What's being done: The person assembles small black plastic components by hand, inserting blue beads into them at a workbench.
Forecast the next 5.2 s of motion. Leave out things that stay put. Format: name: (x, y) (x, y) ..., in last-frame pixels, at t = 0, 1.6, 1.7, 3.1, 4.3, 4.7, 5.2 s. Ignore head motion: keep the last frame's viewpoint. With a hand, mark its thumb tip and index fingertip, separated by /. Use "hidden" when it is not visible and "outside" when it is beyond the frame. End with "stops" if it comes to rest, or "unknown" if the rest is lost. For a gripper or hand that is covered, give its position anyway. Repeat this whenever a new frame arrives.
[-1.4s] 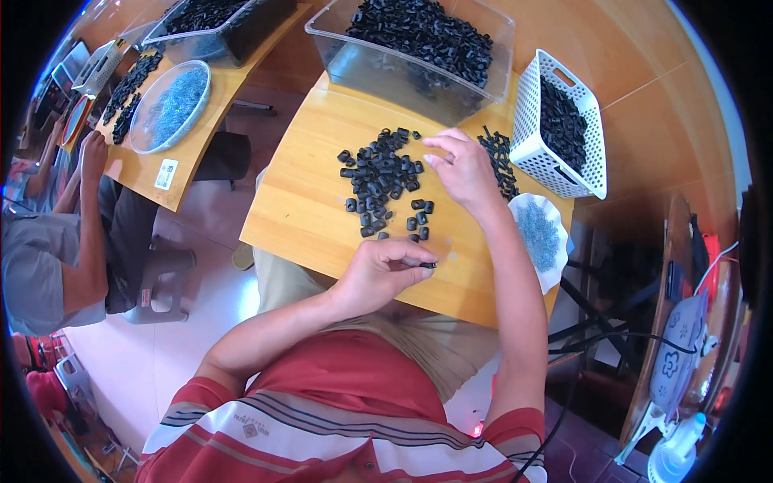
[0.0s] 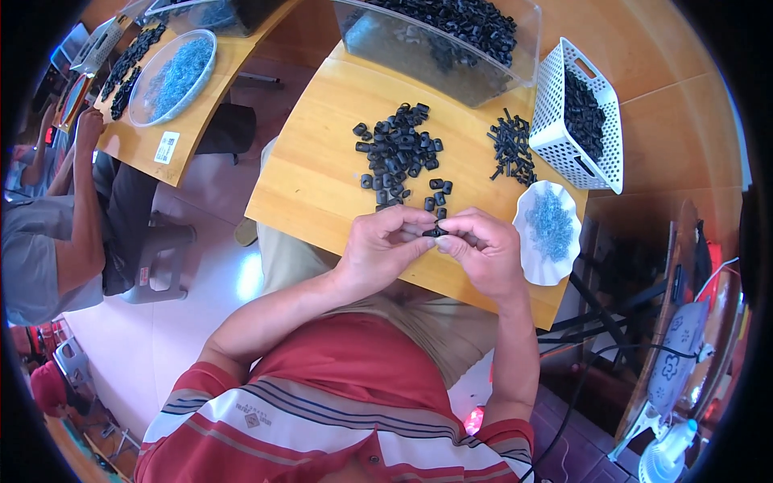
black plastic housing: (431, 233) (430, 237) (430, 237) (426, 247) (429, 268) (428, 265) (427, 261)
small black plastic insert: (442, 232) (440, 239) (440, 239) (429, 247) (432, 268) hidden hidden
left hand: (427, 240)/(430, 219) (428, 243)/(431, 226) (428, 243)/(431, 226) (424, 252)/(425, 236) (424, 275)/(431, 259) (421, 276)/(430, 262) (421, 272)/(424, 256)
right hand: (442, 239)/(442, 228) (439, 245)/(438, 236) (438, 244)/(438, 235) (436, 246)/(429, 243) (436, 266)/(434, 266) (430, 268)/(432, 267) (422, 267)/(430, 256)

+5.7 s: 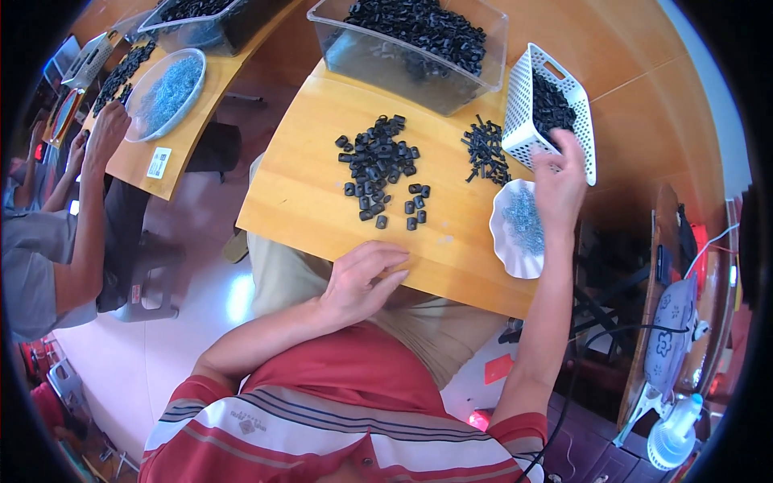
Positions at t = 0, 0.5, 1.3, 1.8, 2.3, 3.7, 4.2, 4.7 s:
black plastic housing: (422, 216) (422, 221) (408, 256) (416, 268) stops
left hand: (403, 271)/(403, 257) (401, 272)/(403, 260) (407, 265)/(410, 248) (413, 272)/(416, 263) (410, 273)/(412, 264) (416, 274)/(422, 265) stops
right hand: (537, 146)/(551, 134) (425, 231)/(423, 214) (414, 259)/(411, 257) (511, 231)/(515, 221) (512, 233)/(511, 227) (511, 235)/(509, 231) (516, 241)/(511, 231) (510, 238)/(508, 231)

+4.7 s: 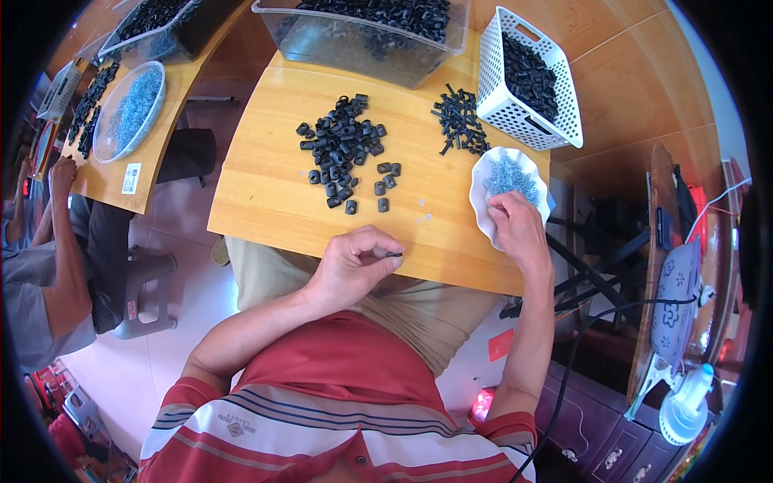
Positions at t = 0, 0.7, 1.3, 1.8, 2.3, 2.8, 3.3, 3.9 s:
right hand: (497, 211)/(494, 204) (509, 207)/(511, 193) (514, 207)/(517, 195) (514, 216)/(518, 213) (510, 224)/(512, 216) (506, 223)/(506, 216) (510, 224)/(508, 219) (511, 228)/(509, 220)

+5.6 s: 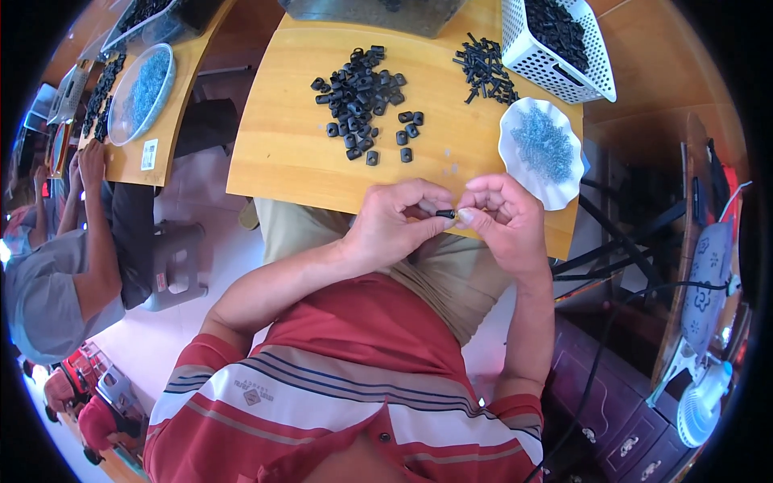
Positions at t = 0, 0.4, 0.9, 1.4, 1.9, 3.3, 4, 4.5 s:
black plastic housing: (444, 214) (445, 218) (445, 227) (412, 214) (387, 211) (379, 187) (381, 181) (390, 186)
small black plastic insert: hidden hidden hidden hidden hidden (405, 150) (405, 169) (401, 186)
left hand: (446, 219)/(447, 200) (445, 226)/(449, 208) (447, 234)/(450, 220) (414, 216)/(418, 206) (392, 215)/(389, 209) (385, 192)/(382, 184) (385, 188)/(383, 175) (391, 194)/(385, 169)
right hand: (465, 211)/(467, 185) (467, 219)/(471, 195) (457, 227)/(461, 211) (438, 151)/(433, 134) (427, 138)/(424, 124) (403, 160)/(400, 150) (402, 177)/(400, 164) (397, 194)/(397, 181)

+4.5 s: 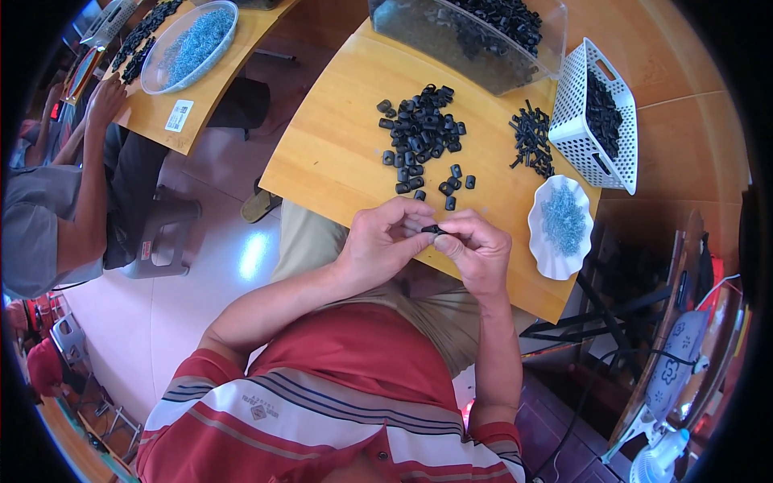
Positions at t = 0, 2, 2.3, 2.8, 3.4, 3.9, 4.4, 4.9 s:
black plastic housing: (429, 228) (436, 239) (438, 247) (511, 202) hidden hidden hidden hidden
black plastic housing: (470, 182) (470, 182) (470, 182) (470, 182) (470, 182) (465, 217) (448, 262) (446, 262)
left hand: (428, 236)/(428, 212) (435, 245)/(437, 229) (438, 252)/(443, 238) (424, 246)/(430, 226) (425, 251)/(431, 236) (430, 240)/(432, 222) (434, 257)/(446, 242) (439, 263)/(441, 252)
right hand: (435, 239)/(438, 227) (446, 237)/(442, 233) (447, 241)/(449, 234) (505, 212)/(515, 203) (473, 196)/(477, 176) (460, 226)/(470, 208) (436, 269)/(438, 248) (550, 240)/(560, 224)

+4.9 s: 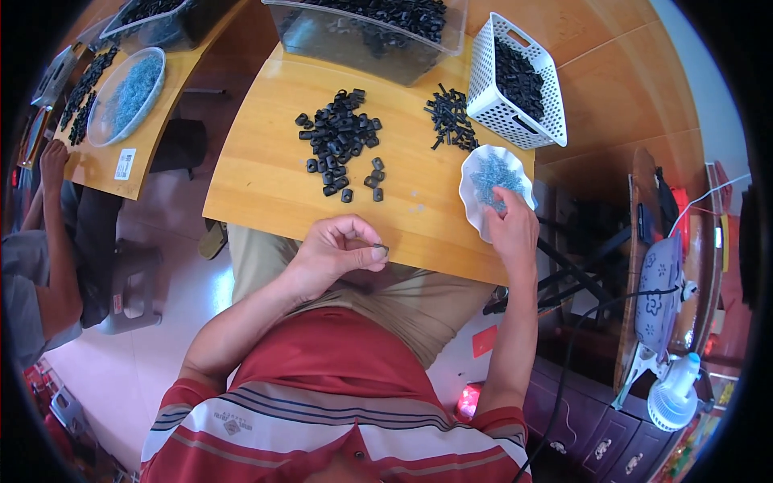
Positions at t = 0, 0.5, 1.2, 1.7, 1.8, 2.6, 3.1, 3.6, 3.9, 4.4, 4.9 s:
black plastic housing: (380, 248) (382, 245) (381, 243) (381, 246) (381, 246) (378, 240) (387, 243) (379, 250) (369, 247) (354, 247) (345, 243)
small translucent blue bead: hidden hidden hidden hidden hidden (495, 200) (403, 243) (393, 250) hidden hidden hidden
left hand: (378, 251)/(378, 242) (379, 251)/(375, 243) (378, 249)/(376, 242) (377, 251)/(384, 240) (376, 252)/(385, 239) (377, 247)/(382, 237) (387, 252)/(388, 237) (380, 258)/(382, 240) (376, 254)/(375, 236) (361, 256)/(362, 241) (355, 251)/(354, 239)
right hand: (491, 209)/(497, 192) (487, 202)/(485, 195) (493, 201)/(492, 195) (495, 209)/(494, 201) (494, 208)/(493, 202) (496, 206)/(496, 200) (413, 243)/(410, 237) (399, 252)/(397, 245) (385, 251)/(383, 244) (365, 202)/(362, 186) (353, 198)/(348, 180)

